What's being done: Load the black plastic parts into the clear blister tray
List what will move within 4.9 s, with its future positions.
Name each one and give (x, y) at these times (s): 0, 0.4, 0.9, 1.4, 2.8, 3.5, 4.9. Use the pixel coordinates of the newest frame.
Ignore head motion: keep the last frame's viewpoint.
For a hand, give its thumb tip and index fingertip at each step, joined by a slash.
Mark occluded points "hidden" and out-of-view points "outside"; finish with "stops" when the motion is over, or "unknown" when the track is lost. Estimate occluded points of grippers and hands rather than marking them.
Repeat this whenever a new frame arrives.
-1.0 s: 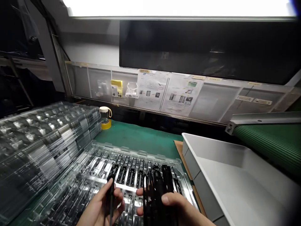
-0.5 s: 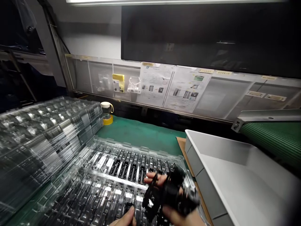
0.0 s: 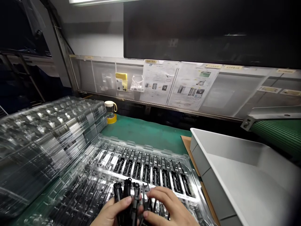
bunch of black plastic parts: (134, 203) (144, 200) (144, 205) (146, 206) (158, 207) (153, 208) (160, 218)
left hand: (132, 193)/(135, 193) (130, 193)/(130, 188) (138, 202)/(134, 185) (138, 200)/(137, 194) (143, 201)/(144, 197) (147, 213)/(143, 198) unknown
right hand: (151, 221)/(142, 207) (158, 203)/(159, 201) (156, 219)/(148, 210) (159, 199)/(157, 194) (162, 192)/(155, 192) (161, 190)/(150, 190) (160, 217)/(156, 218)

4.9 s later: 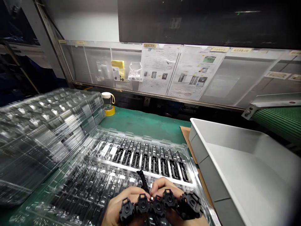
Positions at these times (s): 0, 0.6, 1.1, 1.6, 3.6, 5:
bunch of black plastic parts: (158, 204) (146, 197) (151, 196) (152, 198) (126, 177) (104, 157)
right hand: (157, 204)/(154, 204) (163, 191)/(155, 181) (164, 177)/(161, 176) (162, 181)/(159, 183) (118, 175)/(115, 169) (96, 173)/(97, 152)

